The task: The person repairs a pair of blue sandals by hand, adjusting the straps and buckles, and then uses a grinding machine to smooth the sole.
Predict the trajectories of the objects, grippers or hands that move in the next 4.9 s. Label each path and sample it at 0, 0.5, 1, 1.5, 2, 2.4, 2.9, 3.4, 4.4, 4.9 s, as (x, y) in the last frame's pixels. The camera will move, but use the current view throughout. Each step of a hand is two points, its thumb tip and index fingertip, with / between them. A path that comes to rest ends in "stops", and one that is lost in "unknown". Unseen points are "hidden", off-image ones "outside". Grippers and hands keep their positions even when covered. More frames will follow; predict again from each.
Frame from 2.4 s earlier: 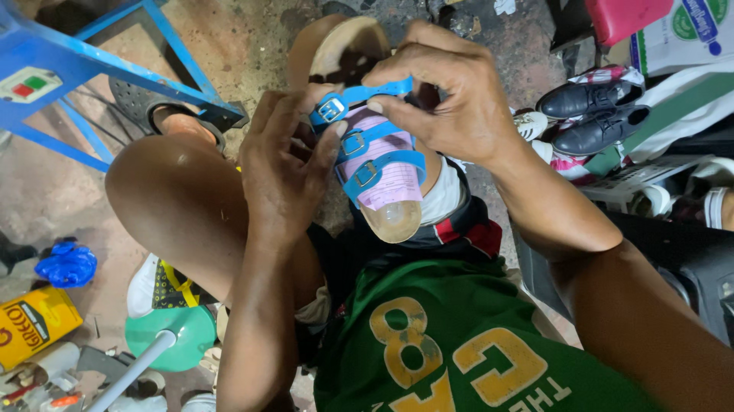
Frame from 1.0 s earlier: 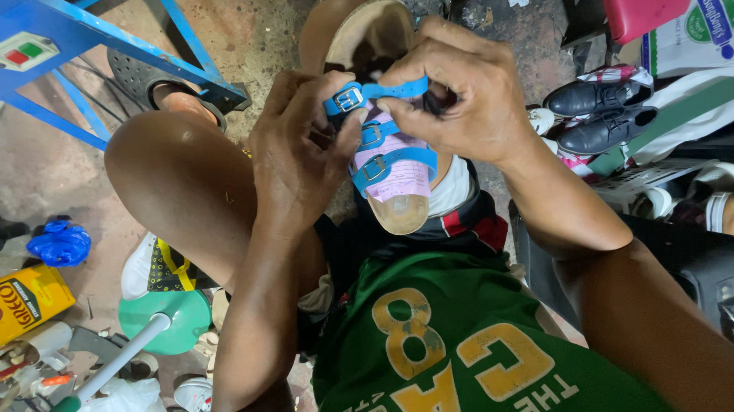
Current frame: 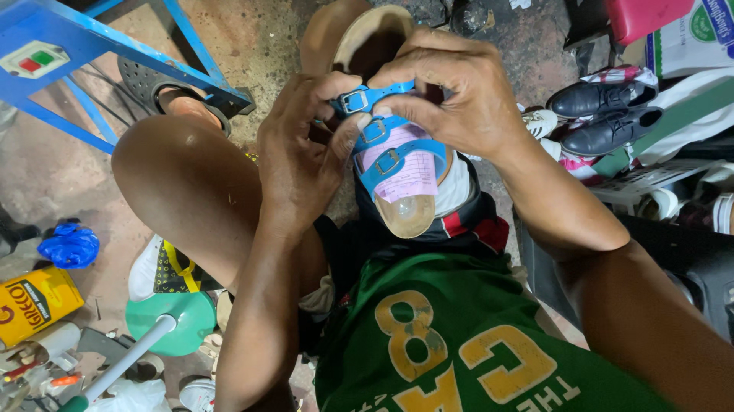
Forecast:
blue sandal with pink paper slip: (388, 124) (387, 124) (382, 126) (384, 127) (387, 127) (387, 134) stops
left hand: (368, 115)/(351, 79) (370, 119)/(352, 83) (361, 124)/(349, 88) (360, 127)/(351, 90) (347, 126)/(337, 87) (362, 123)/(350, 92) (368, 118)/(355, 88) (364, 111)/(356, 91) (361, 127)/(355, 95) (375, 132)/(357, 110)
right hand: (382, 109)/(382, 87) (387, 106)/(387, 83) (376, 107)/(375, 90) (385, 104)/(386, 94) (382, 112)/(381, 89) (378, 101)/(375, 94) (397, 90)/(394, 90) (395, 87)/(395, 83) (392, 116)/(377, 82) (394, 125)/(385, 102)

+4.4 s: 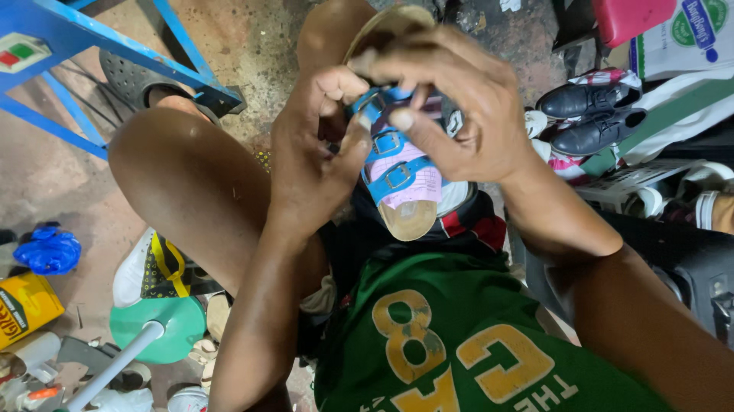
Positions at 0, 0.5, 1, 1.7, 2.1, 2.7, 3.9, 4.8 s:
blue sandal with pink paper slip: (393, 135) (394, 132) (395, 142) (398, 144) (398, 149) (378, 116) (463, 64) hidden
left hand: (361, 124)/(356, 91) (375, 129)/(358, 106) (378, 135)/(353, 82) (378, 130)/(355, 93) (374, 138)/(353, 94) (333, 136)/(304, 94) (404, 386)/(395, 401) (401, 176)/(396, 232)
right hand: (394, 112)/(380, 77) (394, 122)/(386, 98) (372, 127)/(380, 117) (371, 126)/(388, 107) (372, 122)/(385, 100) (439, 179)/(422, 89) (476, 101)/(503, 61) (422, 127)/(428, 116)

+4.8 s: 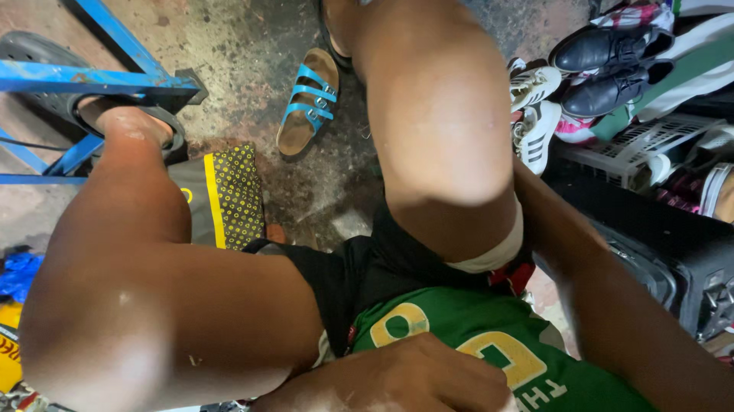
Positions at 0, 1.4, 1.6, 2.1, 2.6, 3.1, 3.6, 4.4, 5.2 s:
blue three-strap sandal: (307, 103) (333, 92) (365, 77) (515, 8) (504, 84) (427, 118) (423, 100) (412, 103) (411, 111)
left hand: outside (286, 289)/(332, 276) (287, 297)/(328, 275) (362, 351)/(360, 323) unknown
right hand: (425, 124)/(430, 105) (388, 125)/(388, 113) (390, 118)/(388, 104) (544, 74)/(556, 54) unknown

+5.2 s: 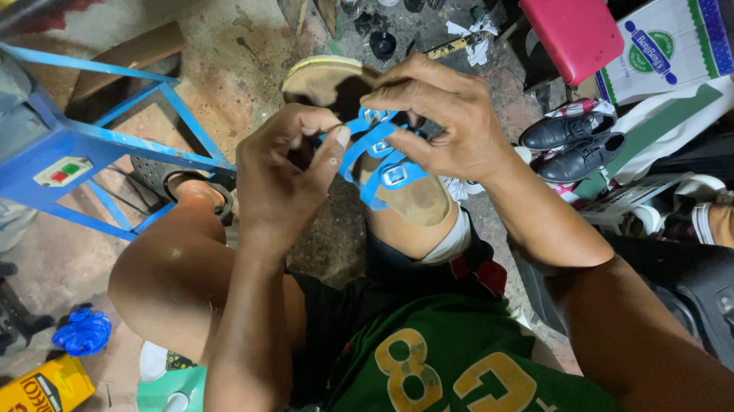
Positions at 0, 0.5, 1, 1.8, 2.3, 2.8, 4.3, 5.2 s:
blue three-strap sandal: (372, 140) (373, 152) (369, 152) (367, 154) (363, 150) (359, 151) (344, 173) (215, 227)
left hand: (342, 132)/(335, 130) (352, 139)/(351, 137) (349, 140)/(352, 128) (351, 137)/(356, 127) (338, 138)/(340, 130) (337, 136)/(329, 130) (315, 136)/(311, 116) (186, 260)/(178, 242)
right hand: (383, 129)/(372, 102) (371, 139)/(363, 109) (368, 144)/(370, 116) (379, 135)/(384, 125) (380, 124)/(388, 125) (368, 130)/(369, 124) (343, 138)/(339, 131) (264, 279)/(247, 259)

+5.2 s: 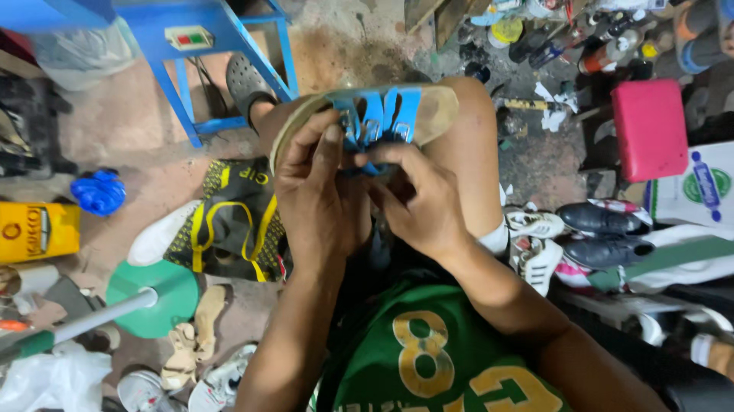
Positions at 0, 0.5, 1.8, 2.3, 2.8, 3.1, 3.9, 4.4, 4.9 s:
blue three-strap sandal: (367, 118) (337, 123) (353, 126) (363, 127) (364, 125) (367, 126) (378, 123) (385, 119) (436, 127)
left hand: (331, 133)/(331, 116) (304, 160)/(310, 140) (311, 170)/(316, 133) (347, 175)/(330, 137) (362, 187)/(343, 147) (363, 186)/(352, 149) (373, 185)/(366, 150) (384, 182)/(371, 141) (424, 183)/(425, 154)
right hand: (372, 185)/(374, 159) (347, 180)/(354, 163) (398, 173)/(425, 139) (375, 184)/(377, 170) (386, 173)/(388, 169) (388, 173)/(389, 168) (406, 179)/(409, 165) (411, 172)/(420, 150) (445, 181)/(454, 158)

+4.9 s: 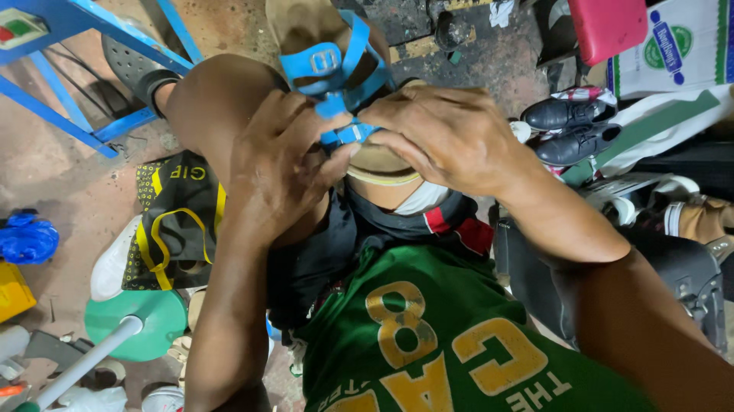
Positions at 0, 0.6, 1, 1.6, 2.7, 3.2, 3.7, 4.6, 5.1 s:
blue three-strap sandal: (342, 78) (374, 95) (376, 99) (372, 102) (367, 99) (367, 90) (367, 94) stops
left hand: (352, 150)/(339, 116) (365, 159)/(358, 126) (369, 160)/(366, 126) (369, 162)/(362, 128) (368, 150)/(351, 139) (373, 142)/(359, 133) (367, 147)/(361, 124) (373, 145)/(360, 126) (374, 147)/(374, 118)
right hand: (373, 142)/(374, 114) (402, 145)/(406, 139) (399, 142)/(410, 136) (404, 143)/(406, 129) (396, 138)/(403, 131) (376, 150)/(379, 128) (394, 128)/(393, 125) (399, 137)/(398, 131) (404, 134)/(405, 134)

